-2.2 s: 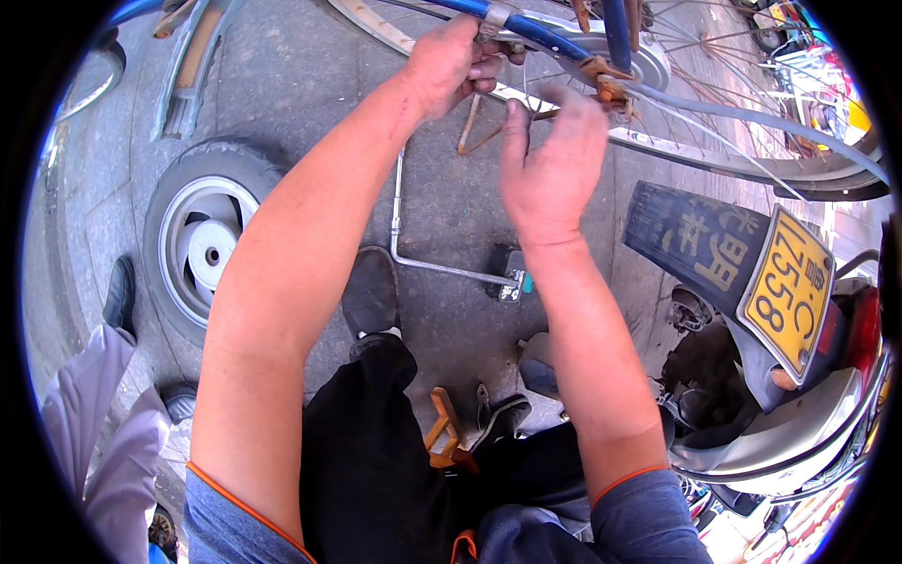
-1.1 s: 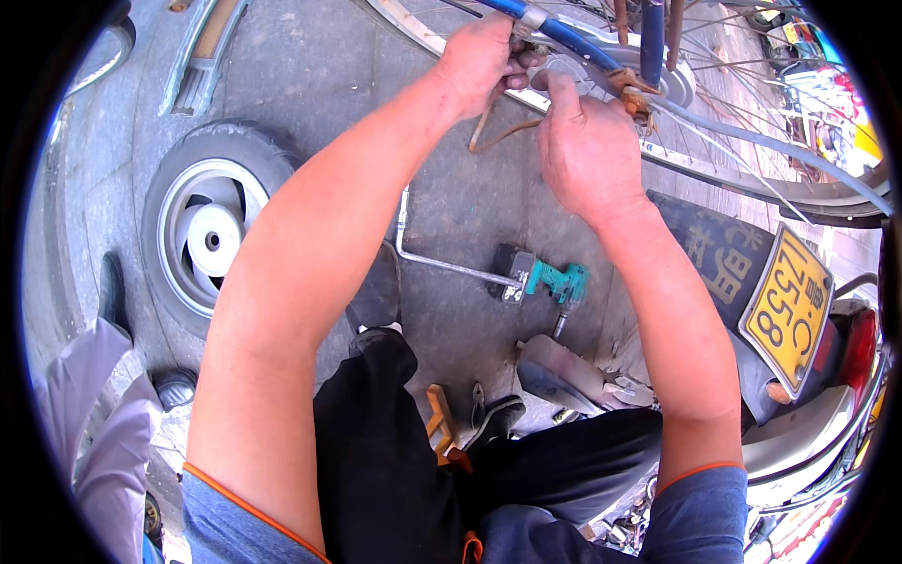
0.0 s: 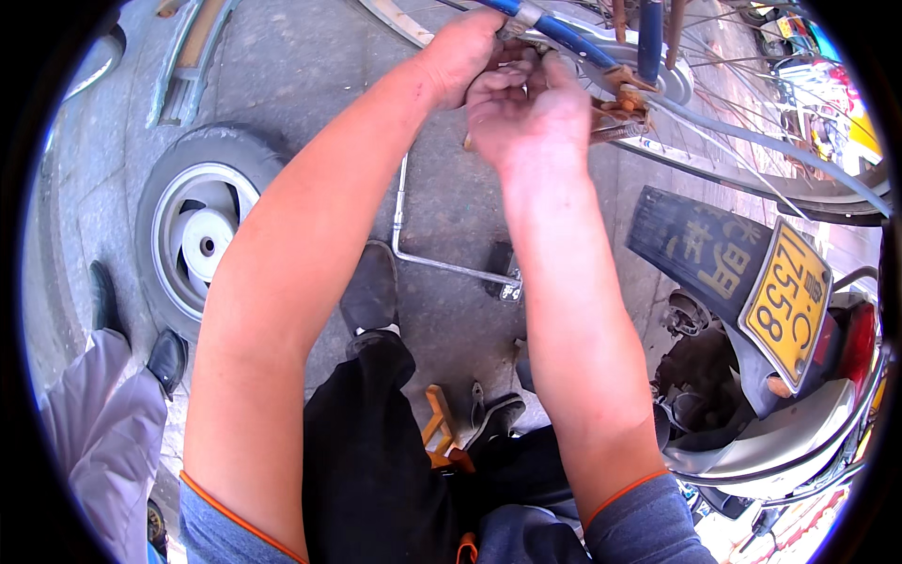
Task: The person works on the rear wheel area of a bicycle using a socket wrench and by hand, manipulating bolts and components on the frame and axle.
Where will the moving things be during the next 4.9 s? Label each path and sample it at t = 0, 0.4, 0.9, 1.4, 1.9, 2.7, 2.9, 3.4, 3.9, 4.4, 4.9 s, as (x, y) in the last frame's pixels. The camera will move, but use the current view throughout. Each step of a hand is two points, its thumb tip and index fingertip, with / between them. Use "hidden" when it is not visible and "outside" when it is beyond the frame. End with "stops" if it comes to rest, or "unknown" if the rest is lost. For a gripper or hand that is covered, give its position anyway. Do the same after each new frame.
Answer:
thin steel brake cable: (538, 56) (539, 54) (540, 54) (544, 54) (546, 52) (575, 73) (563, 82) (545, 66) (547, 78) (543, 87) hidden
left hand: (516, 20)/(537, 51) (513, 18)/(534, 47) (513, 19)/(527, 47) (521, 26)/(531, 46) (520, 22)/(533, 43) (520, 19)/(548, 30) (516, 19)/(542, 31) (517, 14)/(551, 31) (519, 19)/(531, 30) stops
right hand: (548, 56)/(529, 55) (546, 54)/(532, 55) (543, 51)/(537, 53) (550, 60)/(535, 56) (547, 57)/(532, 53) (542, 94)/(542, 118) (568, 126)/(567, 137) (571, 85)/(560, 67) (559, 75)/(547, 65) (550, 102)/(522, 94) (401, 255)/(415, 215)

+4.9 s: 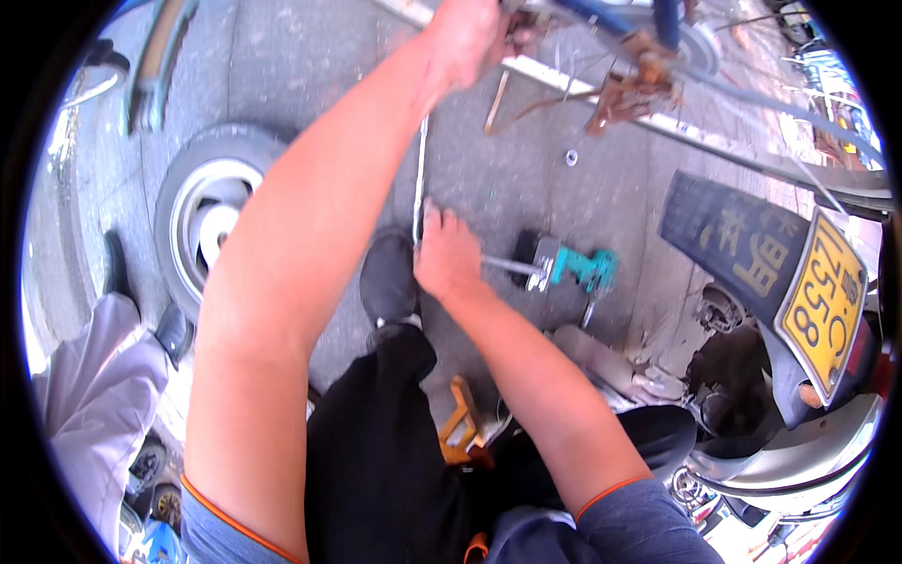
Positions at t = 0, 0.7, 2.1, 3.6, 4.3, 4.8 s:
L-shaped silver socket wrench: (419, 216) (407, 201) (431, 208) (431, 208) (416, 208) (437, 186)
thin steel brake cable: hidden hidden (553, 51) (548, 57) (554, 73) (554, 73)
left hand: outside/(539, 1) outside/(540, 10) outside/(553, 3) outside outside outside
right hand: (421, 246)/(435, 205) (403, 236)/(419, 224) (587, 46)/(565, 40) (582, 35)/(562, 25) (411, 251)/(428, 212) (415, 225)/(442, 206)

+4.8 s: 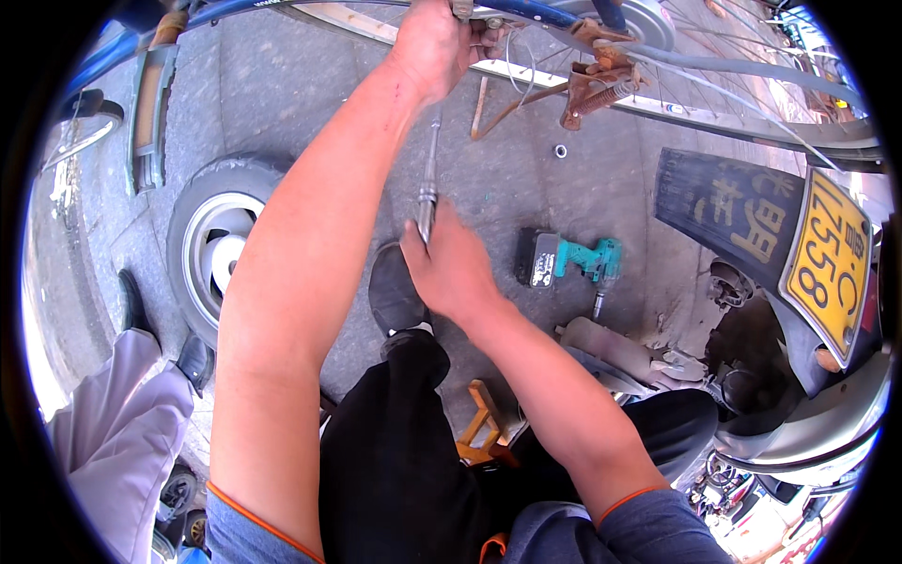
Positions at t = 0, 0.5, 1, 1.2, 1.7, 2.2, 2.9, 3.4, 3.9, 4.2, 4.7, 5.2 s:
L-shaped silver socket wrench: (428, 195) (445, 250) (429, 269) (419, 263) (419, 263) (419, 263) (443, 234) (494, 212) (483, 196) (493, 190) (490, 209) (495, 194)
left hand: outside outside (495, 13)/(512, 27) (504, 11)/(518, 26) outside outside outside outside outside outside outside/(500, 5) outside
right hand: (413, 233)/(439, 213) (445, 301)/(468, 258) (426, 274)/(446, 247) (498, 173)/(494, 164) (525, 45)/(507, 45) (533, 53)/(518, 55) (434, 265)/(455, 238) (463, 281)/(502, 224) (467, 267)/(506, 205) (466, 249)/(493, 208) (485, 248)/(468, 245) (464, 237)/(491, 221)

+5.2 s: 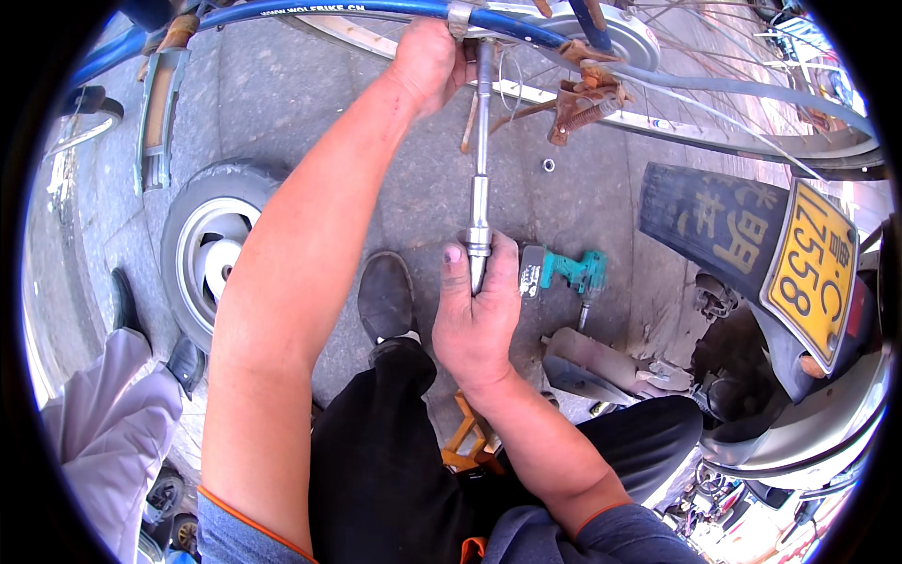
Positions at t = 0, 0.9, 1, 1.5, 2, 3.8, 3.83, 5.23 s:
right hand: (448, 250)/(475, 234) (459, 236)/(471, 230) (490, 227)/(461, 233) (465, 242)/(465, 242) (441, 244)/(472, 229) (511, 210)/(470, 206) (511, 213)/(471, 210) (515, 207)/(463, 216)

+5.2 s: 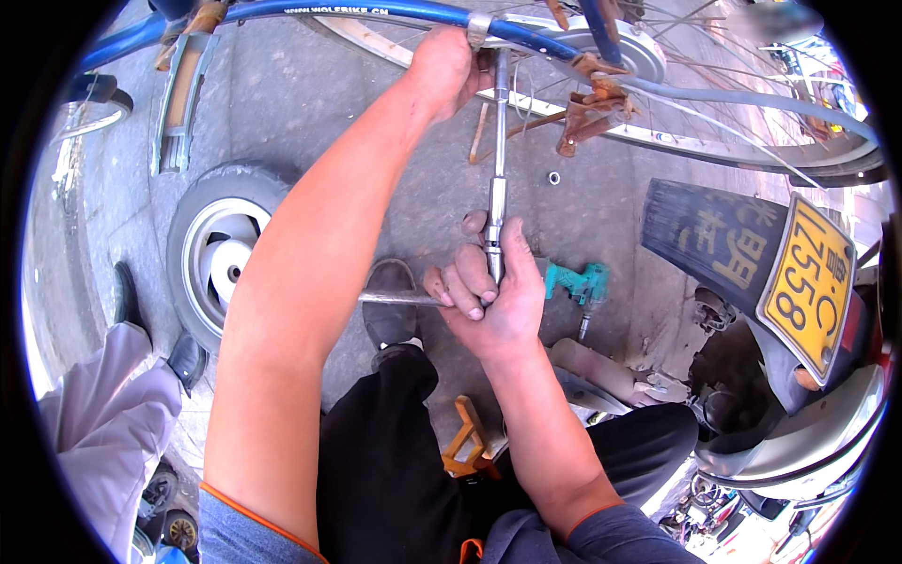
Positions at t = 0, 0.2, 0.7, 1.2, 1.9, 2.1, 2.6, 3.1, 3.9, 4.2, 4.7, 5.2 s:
L-shaped silver socket wrench: (496, 210) (482, 224) (494, 217) (488, 210) (480, 209) (497, 207) (495, 222) (500, 217) (474, 208) (483, 203) stops
left hand: (491, 20)/(511, 28) (492, 18)/(509, 30) (490, 21)/(510, 32) (489, 19)/(509, 32) (484, 25)/(506, 27) (491, 26)/(516, 28) (483, 27)/(502, 32) (490, 22)/(510, 31) (497, 24)/(516, 39) (489, 22)/(513, 38) (492, 19)/(509, 35) (485, 51)/(482, 66)
right hand: (522, 220)/(472, 228) (487, 239)/(462, 253) (472, 239)/(482, 237) (466, 237)/(488, 230) (453, 240)/(485, 225) (474, 219)/(466, 227) (474, 241)/(473, 248) (472, 242)/(485, 236) (441, 238)/(481, 214) (463, 249)/(501, 220) (466, 247)/(491, 226) (463, 244)/(472, 228)

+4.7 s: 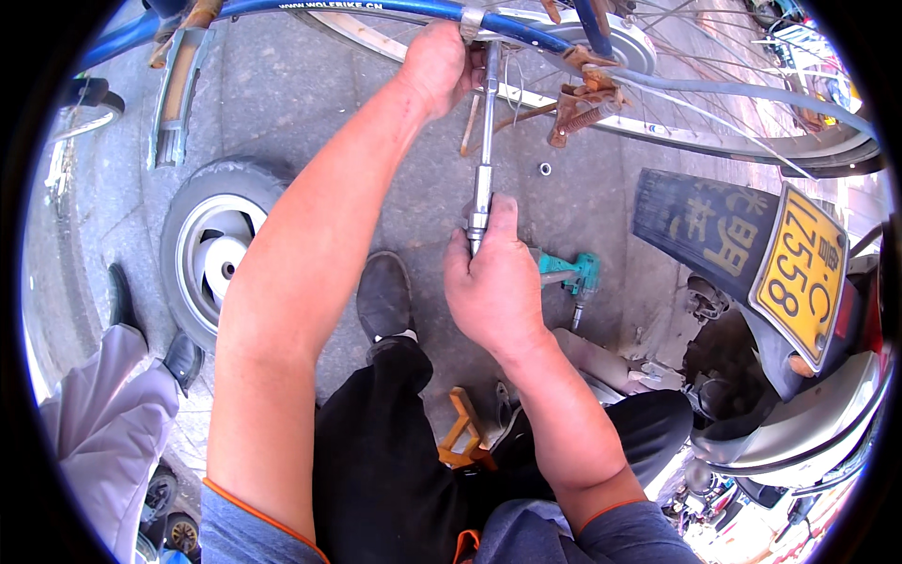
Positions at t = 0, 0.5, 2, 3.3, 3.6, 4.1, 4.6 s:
L-shaped silver socket wrench: (482, 196) (476, 197) (479, 197) (462, 338) (464, 367) (518, 539) (518, 539)
left hand: (483, 13)/(499, 28) (475, 44)/(473, 59) (440, 20)/(492, 29) (384, 266)/(390, 263) (299, 307)/(318, 293) (675, 479)/(668, 436) (569, 475)/(564, 446)
right hand: (458, 237)/(483, 215) (455, 234)/(464, 218) (441, 227)/(456, 225) (454, 358)/(466, 349) (471, 372)/(475, 355) (626, 417)/(633, 392) (706, 247)/(686, 206)

